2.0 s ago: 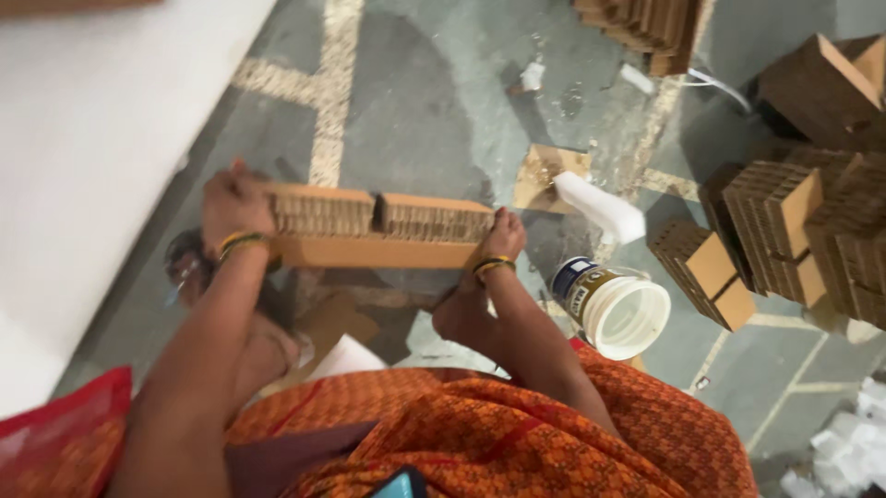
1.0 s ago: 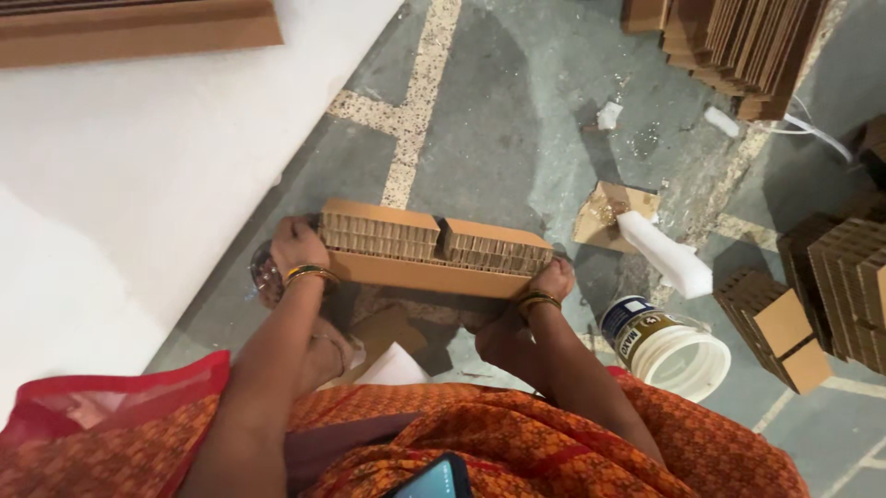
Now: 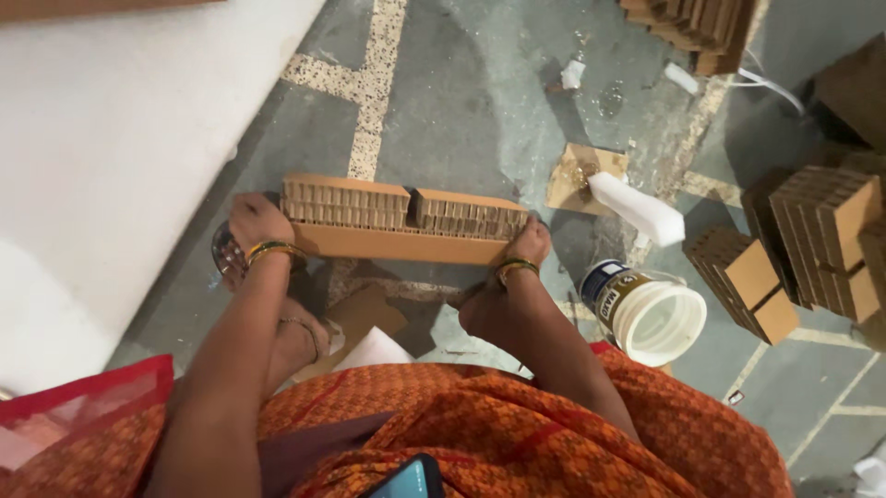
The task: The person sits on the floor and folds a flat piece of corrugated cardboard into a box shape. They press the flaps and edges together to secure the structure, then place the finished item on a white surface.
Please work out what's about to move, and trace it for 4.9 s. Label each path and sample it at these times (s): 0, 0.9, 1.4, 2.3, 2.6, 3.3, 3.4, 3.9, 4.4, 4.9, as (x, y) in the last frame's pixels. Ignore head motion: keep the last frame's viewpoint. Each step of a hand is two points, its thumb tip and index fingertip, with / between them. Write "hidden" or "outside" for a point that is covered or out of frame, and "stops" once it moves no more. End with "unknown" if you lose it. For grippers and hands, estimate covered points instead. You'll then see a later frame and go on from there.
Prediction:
honeycomb cardboard block assembly: (406, 224) (402, 225) (403, 245) (429, 223) (429, 214) (414, 227) (413, 227) (416, 213) stops
left hand: (250, 189)/(257, 196) (397, 212)/(390, 190) (391, 221)/(376, 182) (297, 186)/(298, 193) (293, 181)/(291, 193) (297, 182)/(292, 185) (298, 180)/(292, 183) (347, 185)/(281, 148) (386, 224)/(406, 190) (389, 222)/(411, 189)
right hand: (533, 216)/(523, 223) (432, 219)/(441, 192) (461, 221)/(464, 190) (559, 206)/(549, 212) (568, 196)/(543, 203) (540, 204)/(532, 200) (541, 204)/(533, 198) (514, 203)/(553, 181) (440, 246)/(459, 187) (441, 246)/(463, 188)

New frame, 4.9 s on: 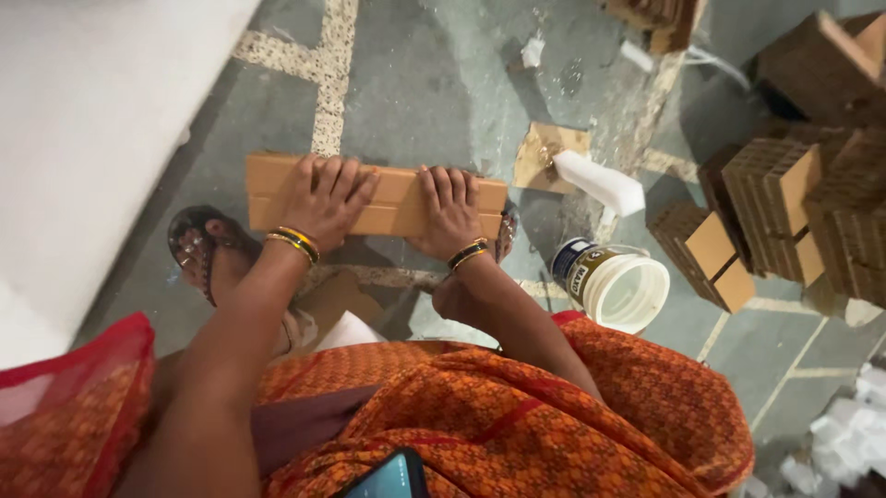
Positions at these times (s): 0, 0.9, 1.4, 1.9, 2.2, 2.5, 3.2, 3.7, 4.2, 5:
honeycomb cardboard block assembly: (377, 199) (381, 199) (378, 203) (384, 205) (383, 200) (394, 198) (387, 194) (390, 193) (381, 194) (411, 180)
left hand: (354, 205)/(373, 169) (304, 220)/(332, 160) (321, 247)/(346, 162) (359, 235)/(392, 166) (363, 228)/(391, 166) (360, 215)/(393, 161) (318, 235)/(349, 160) (314, 224)/(344, 152) (289, 206)/(324, 153) (326, 204)/(302, 130)
right hand: (408, 227)/(426, 165) (460, 221)/(470, 170) (433, 238)/(449, 169) (402, 236)/(405, 169) (400, 229)/(405, 167) (414, 229)/(416, 161) (450, 219)/(445, 161) (459, 221)/(457, 160) (474, 220)/(475, 163) (479, 218)/(527, 157)

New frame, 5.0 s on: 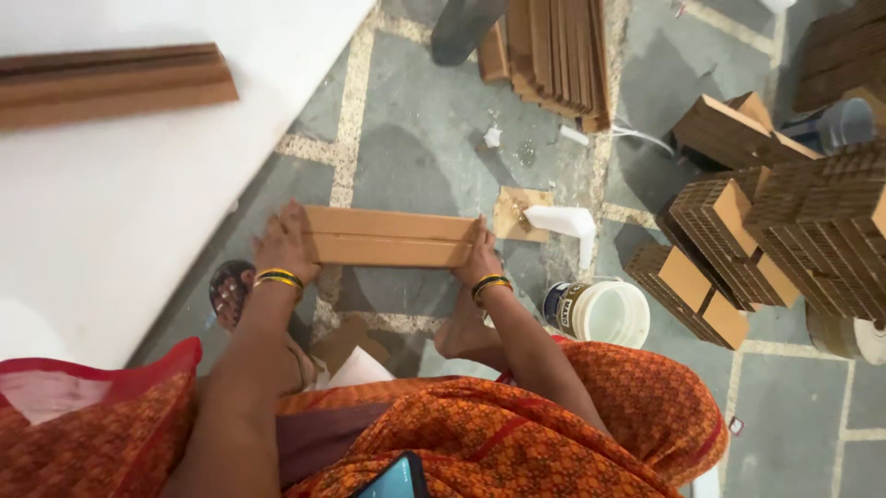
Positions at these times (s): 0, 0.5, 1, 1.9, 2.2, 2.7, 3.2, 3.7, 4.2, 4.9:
honeycomb cardboard block assembly: (388, 237) (373, 268) (366, 271) (361, 272) (355, 262) (355, 256) (385, 272) (388, 253) (378, 259) (371, 257)
left hand: (317, 258)/(299, 199) (292, 232)/(261, 234) (264, 238)/(257, 240) (335, 229)/(324, 217) (363, 236)/(347, 231) (360, 233)/(343, 230) (303, 231)/(279, 238) (286, 221)/(267, 228) (282, 217)/(256, 212) (275, 215)/(258, 214)
right hand: (451, 270)/(482, 214) (450, 244)/(461, 241) (465, 235)/(460, 242) (405, 232)/(413, 211) (394, 231)/(393, 212) (393, 224)/(391, 205) (467, 231)/(472, 231) (490, 217)/(487, 217) (483, 229)/(477, 241) (472, 231)/(470, 235)

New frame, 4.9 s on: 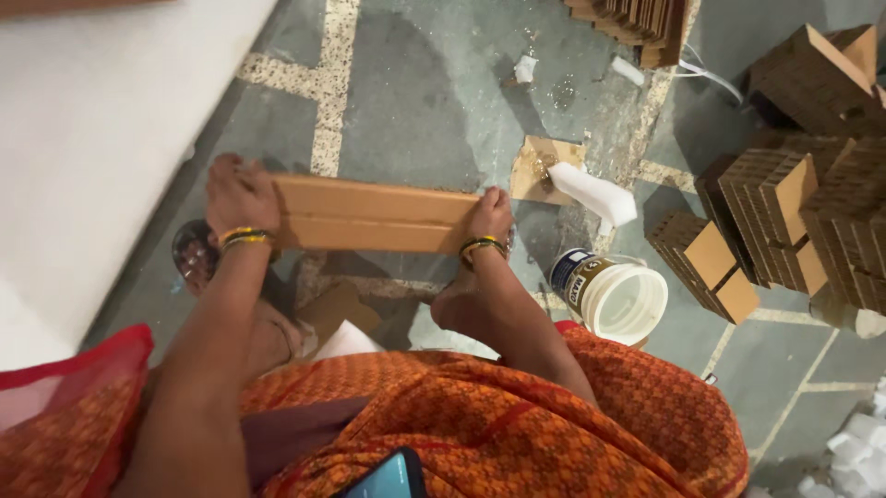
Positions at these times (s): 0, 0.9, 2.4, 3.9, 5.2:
honeycomb cardboard block assembly: (372, 214) (357, 209) (397, 218) (391, 214) (341, 193)
left hand: (255, 162)/(235, 156) (349, 245)/(367, 170) (366, 244)/(379, 181) (342, 253)/(356, 177) (391, 216)/(418, 163)
right hand: (493, 188)/(488, 188) (408, 246)/(415, 172) (394, 240)/(394, 178) (407, 240)/(406, 172) (429, 230)/(442, 163)

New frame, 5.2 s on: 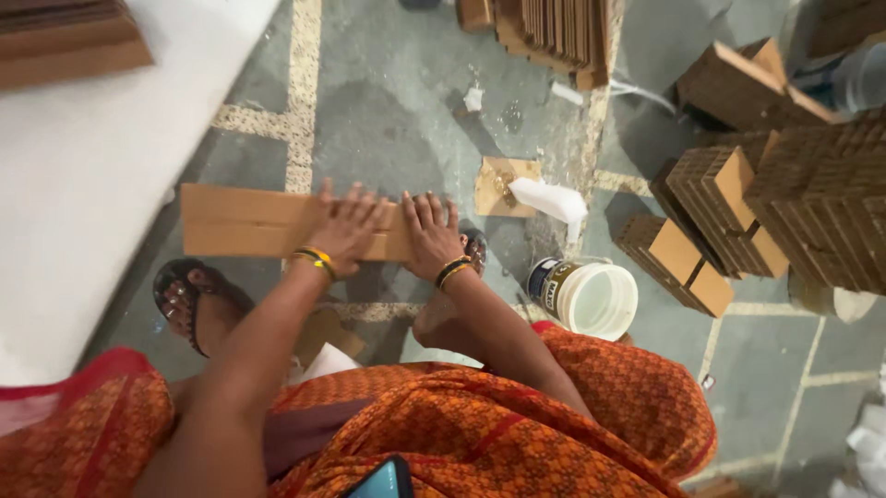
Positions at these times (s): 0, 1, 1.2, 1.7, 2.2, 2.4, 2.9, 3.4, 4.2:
honeycomb cardboard block assembly: (316, 227) (323, 242) (317, 234) (314, 225) (329, 228) (316, 235) (327, 231) (328, 238) (352, 232)
left hand: (365, 247)/(384, 195) (375, 280)/(405, 225) (389, 265)/(412, 217) (383, 256)/(414, 207) (356, 249)/(390, 196) (347, 256)/(379, 200) (366, 260)/(385, 208) (317, 262)/(342, 201) (337, 256)/(351, 196)
right hand: (401, 258)/(407, 194) (399, 278)/(415, 217) (413, 270)/(423, 214) (421, 260)/(428, 206) (392, 254)/(399, 192) (391, 260)/(393, 202) (388, 265)/(394, 210) (348, 264)/(351, 203) (379, 260)/(365, 195)

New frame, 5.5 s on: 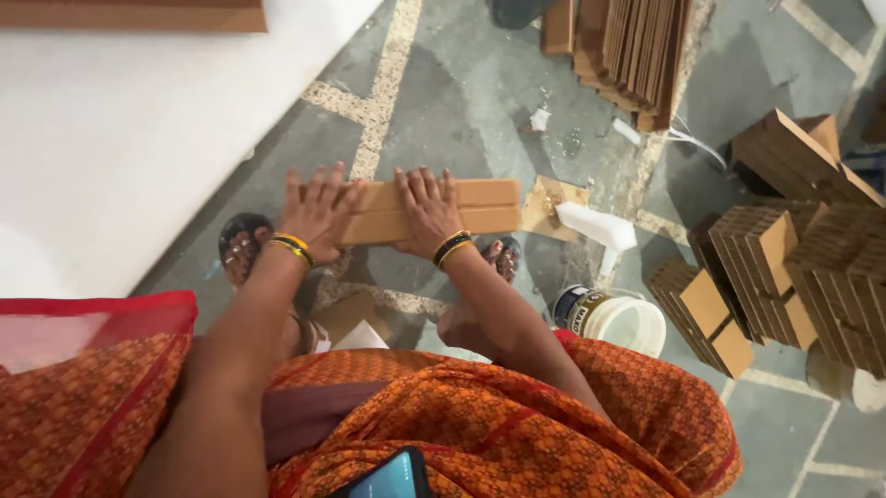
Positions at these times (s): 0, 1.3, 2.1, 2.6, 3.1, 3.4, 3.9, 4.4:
honeycomb cardboard block assembly: (407, 210) (407, 213) (414, 217) (393, 217) (395, 211) (401, 211) (399, 225) (382, 216)
left hand: (335, 253)/(359, 178) (360, 254)/(376, 174) (375, 260)/(388, 190) (289, 184)/(290, 193) (291, 182)/(292, 186) (301, 175)/(292, 173) (288, 175)/(281, 178) (281, 152)/(276, 180)
right hand: (394, 244)/(396, 171) (443, 241)/(448, 172) (457, 246)/(469, 180) (502, 179)/(499, 187) (501, 175)/(499, 186) (511, 192)/(505, 190) (522, 207)/(506, 218) (500, 196)/(483, 221)

